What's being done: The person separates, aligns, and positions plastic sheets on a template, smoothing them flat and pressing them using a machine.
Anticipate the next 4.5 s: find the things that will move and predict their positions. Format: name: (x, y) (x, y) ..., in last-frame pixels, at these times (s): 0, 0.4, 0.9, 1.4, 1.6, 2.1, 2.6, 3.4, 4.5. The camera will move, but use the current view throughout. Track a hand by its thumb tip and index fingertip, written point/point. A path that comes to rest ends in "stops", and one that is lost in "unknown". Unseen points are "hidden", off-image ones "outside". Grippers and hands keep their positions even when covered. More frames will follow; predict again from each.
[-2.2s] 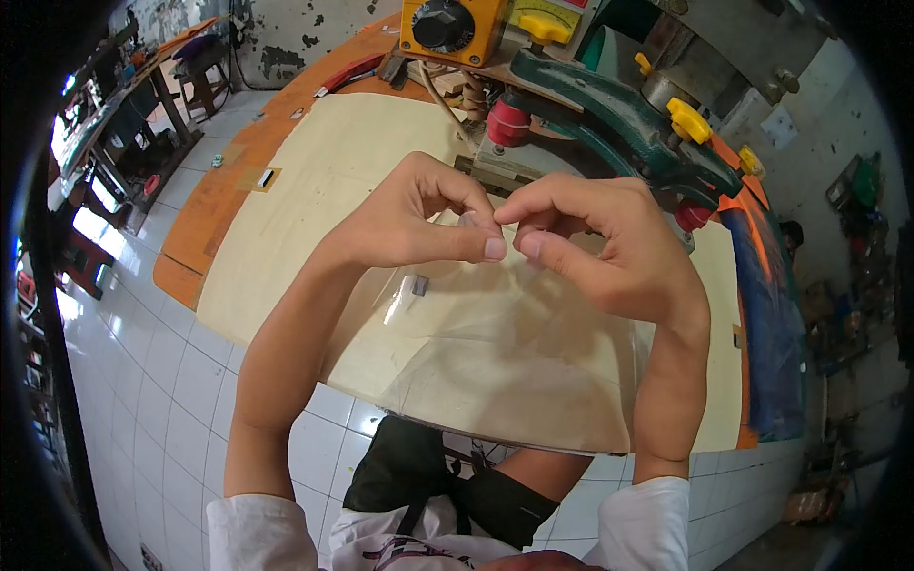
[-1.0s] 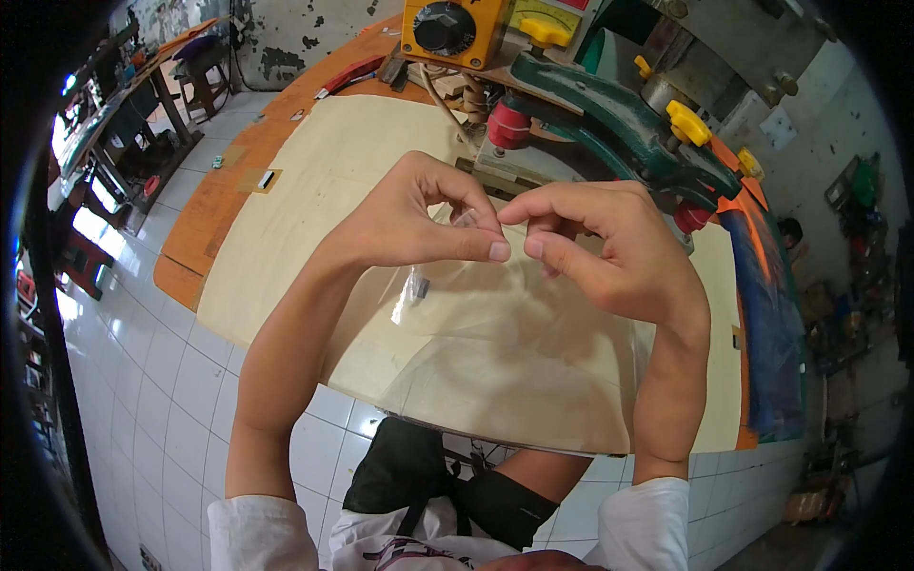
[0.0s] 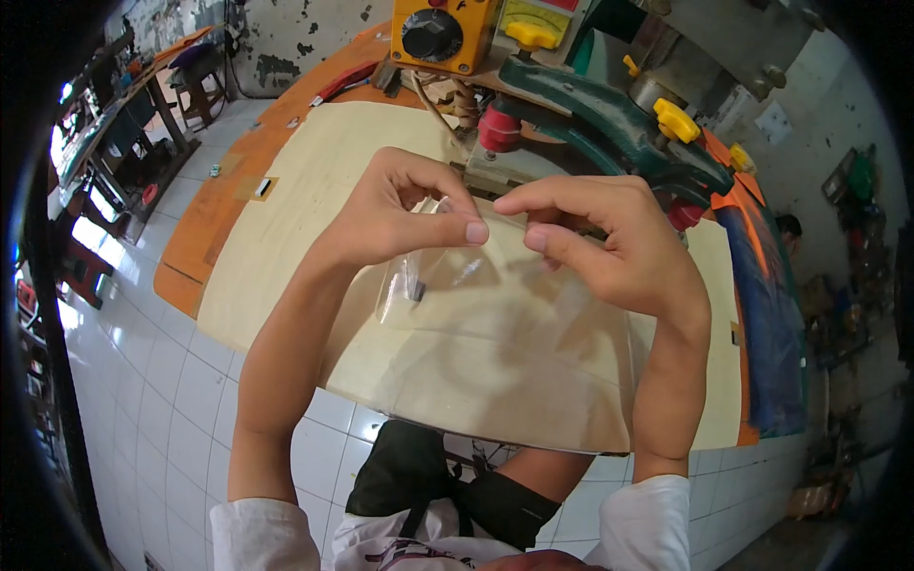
left hand: (477, 239)/(472, 229) (467, 227)/(458, 217) (452, 216)/(439, 204) (418, 190)/(408, 183) (409, 181)/(399, 180) (392, 168)/(382, 173) (389, 166)/(384, 174) (390, 166)/(384, 170) (370, 151)/(368, 161)
right hand: (537, 236)/(508, 200) (553, 237)/(520, 199) (566, 238)/(533, 200) (590, 247)/(559, 209) (595, 250)/(565, 213) (607, 244)/(592, 225) (605, 239)/(603, 238) (604, 247)/(593, 233) (620, 249)/(606, 237)

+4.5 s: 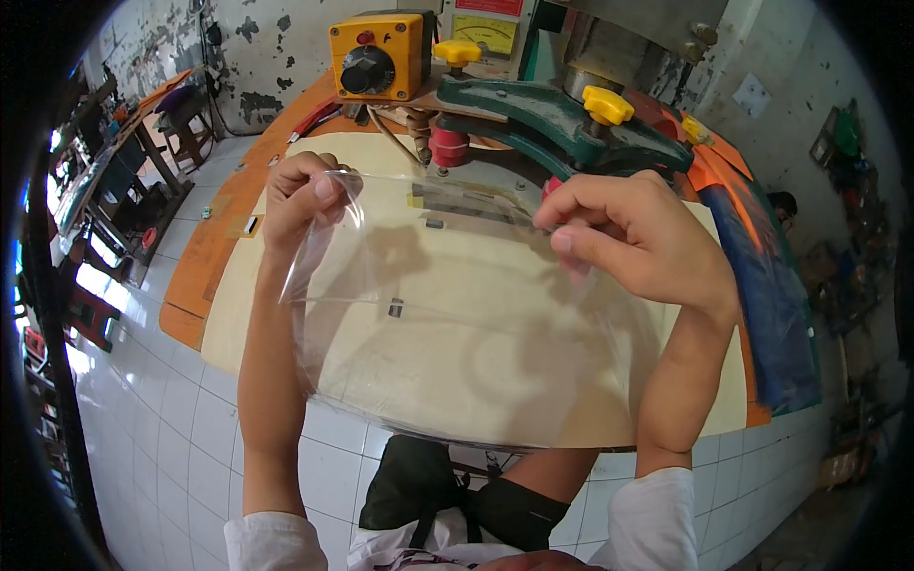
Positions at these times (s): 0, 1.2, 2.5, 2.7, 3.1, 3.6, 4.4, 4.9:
clear plastic sheet: (457, 323) (454, 323) (462, 329) (458, 326) (457, 322) (450, 328) (489, 542) (512, 441)
left hand: (322, 183)/(324, 192) (310, 180)/(311, 188) (346, 197)/(340, 208) (315, 187)/(314, 202) (297, 178)/(302, 192) (265, 169)/(274, 183) (181, 383)/(175, 348) (386, 257)/(358, 240)
right hand: (561, 239)/(548, 230) (555, 261)/(537, 219) (516, 229)/(523, 231) (529, 228)/(543, 239) (552, 223)/(570, 238) (611, 250)/(613, 256) (822, 434)/(804, 426) (759, 326)/(757, 339)

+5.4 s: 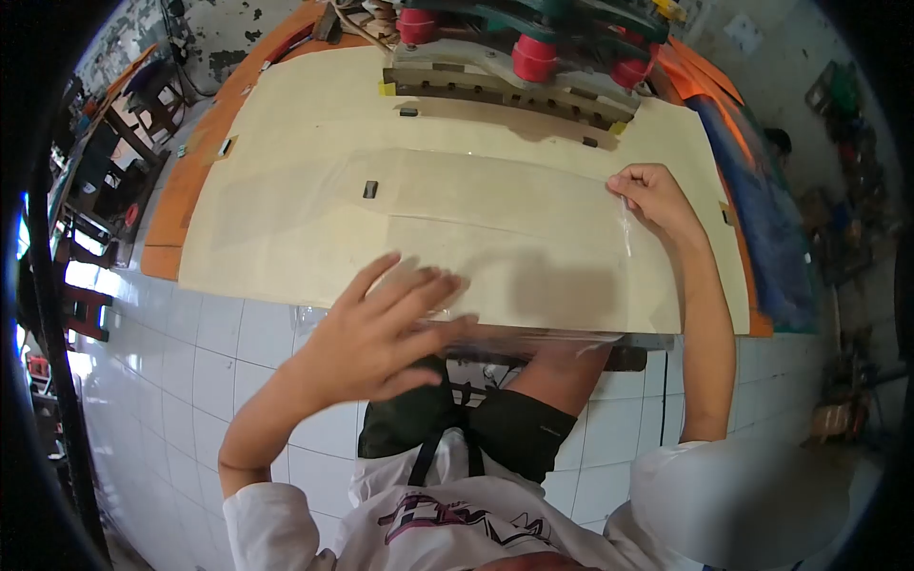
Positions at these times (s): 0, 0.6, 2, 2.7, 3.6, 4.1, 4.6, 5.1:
clear plastic sheet: (500, 260) (501, 247) (502, 252) (509, 245) (517, 241) (519, 238) (524, 252) (520, 246)
left hand: (438, 373)/(470, 320) (424, 318)/(449, 304) (395, 313)/(431, 287) (437, 309)/(471, 310) (465, 307)/(478, 296) (454, 307)/(475, 296) (450, 295)/(468, 293) (442, 276)/(455, 264)
right hand: (610, 180)/(614, 193) (617, 336)/(607, 298) (553, 301)/(551, 254) (535, 261)/(562, 203) (594, 275)/(599, 226) (652, 340)/(651, 306) (672, 346)/(672, 333) (642, 360)/(636, 308)

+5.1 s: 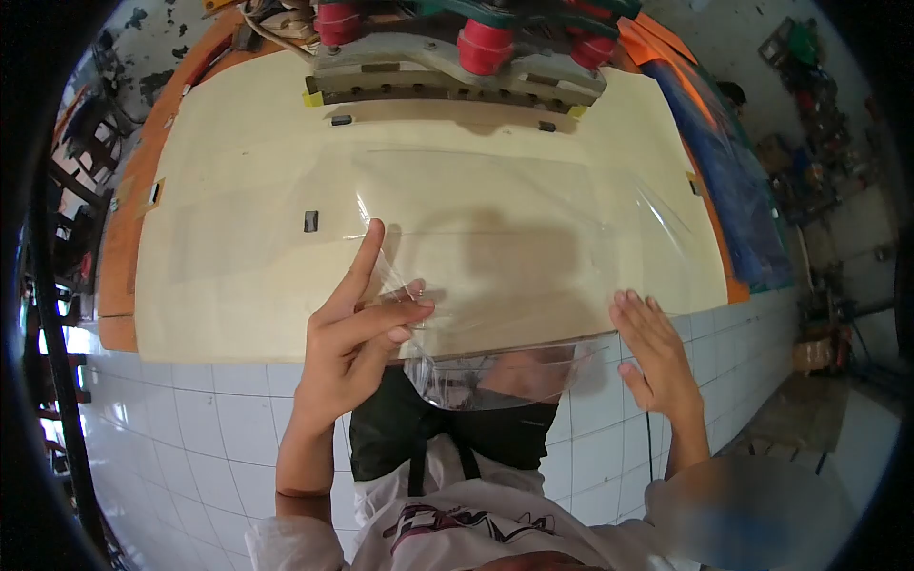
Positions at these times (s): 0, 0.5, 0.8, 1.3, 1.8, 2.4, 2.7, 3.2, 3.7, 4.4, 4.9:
clear plastic sheet: (486, 266) (490, 268) (486, 271) (466, 271) (468, 252) (480, 251) (480, 250) (474, 253) (466, 256) (469, 250) (476, 247)
left hand: (406, 322)/(418, 305) (412, 325)/(424, 308) (401, 331)/(414, 308) (395, 301)/(393, 250) (484, 260)/(482, 195) (483, 261)/(484, 198) (482, 261)/(484, 197) (481, 261)/(484, 197) (478, 263)/(471, 213) (482, 253)/(470, 211) (478, 276)/(461, 237)
right hand: (627, 359)/(616, 307) (666, 367)/(668, 347) (596, 257)/(589, 206) (539, 253)/(541, 195) (619, 333)/(640, 267) (760, 244)/(761, 222) (767, 209)/(757, 186) (782, 169)/(776, 142) (648, 229)/(626, 130) (581, 234)/(581, 201) (590, 224)/(593, 207)

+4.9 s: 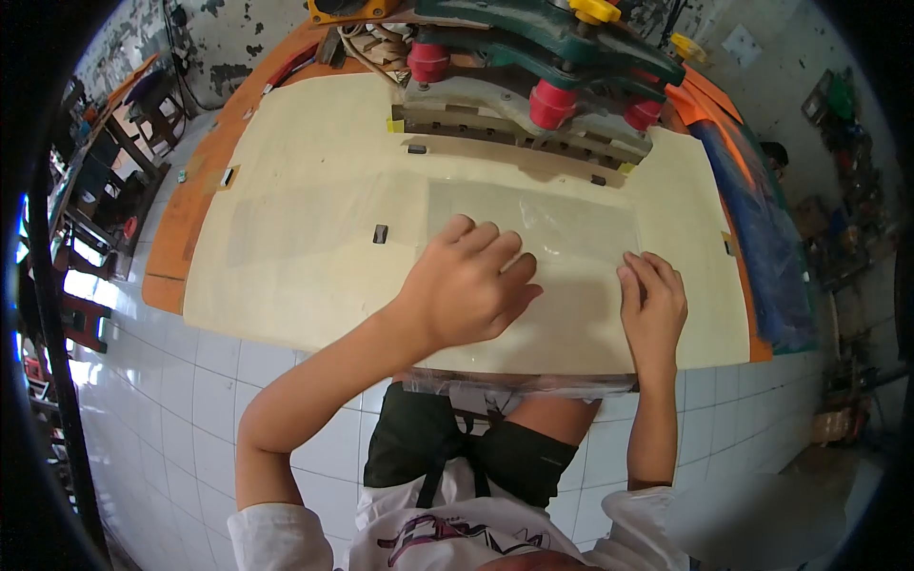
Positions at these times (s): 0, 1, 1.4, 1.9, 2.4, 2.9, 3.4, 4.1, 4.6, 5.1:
left hand: (525, 304)/(515, 267) (480, 276)/(455, 226) (477, 275)/(459, 228) (262, 242)/(246, 228) (258, 244)/(241, 234) (249, 222)/(242, 214) (244, 217)/(235, 220) (242, 219)/(224, 221) (240, 218)/(229, 223) (303, 213)/(281, 193)
right hand: (627, 272)/(632, 257) (609, 276)/(615, 246) (607, 276)/(616, 246) (609, 276)/(621, 246) stops

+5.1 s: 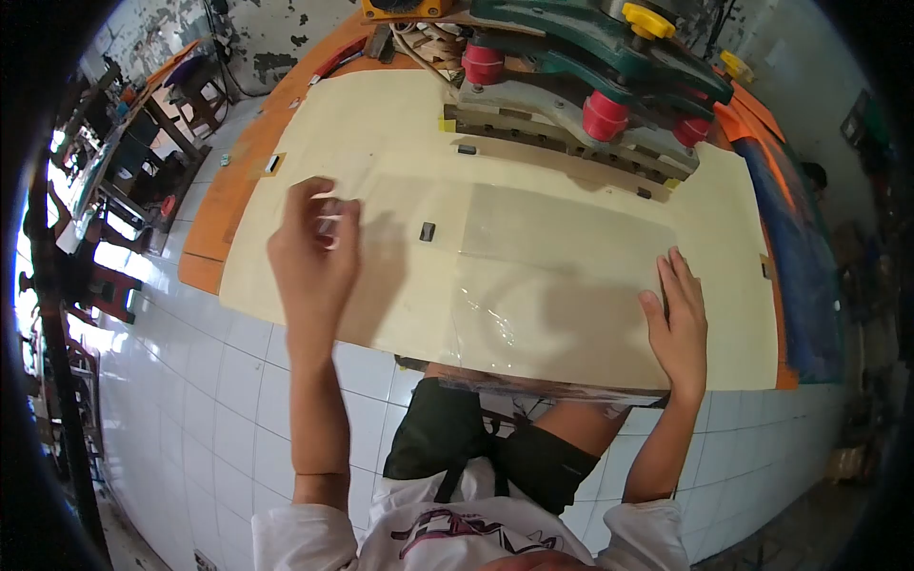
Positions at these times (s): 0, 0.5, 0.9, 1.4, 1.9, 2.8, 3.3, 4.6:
clear plastic sheet: (564, 293) (568, 289) (570, 289) (568, 294) (569, 295) (584, 297) (570, 317) (760, 287)
left hand: (352, 207)/(331, 185) (602, 340)/(625, 263) (546, 299)/(534, 249) (541, 307)/(545, 264) (541, 313)/(548, 267) (498, 258)/(464, 201) (485, 260)/(503, 258) (474, 273)/(520, 280)
right hand: (650, 294)/(666, 262) (647, 294)/(667, 262) (647, 290)/(689, 246) (661, 289)/(695, 248) (682, 242)/(676, 233) (705, 256)/(690, 252) (706, 282)/(695, 268) (883, 309)/(866, 315)

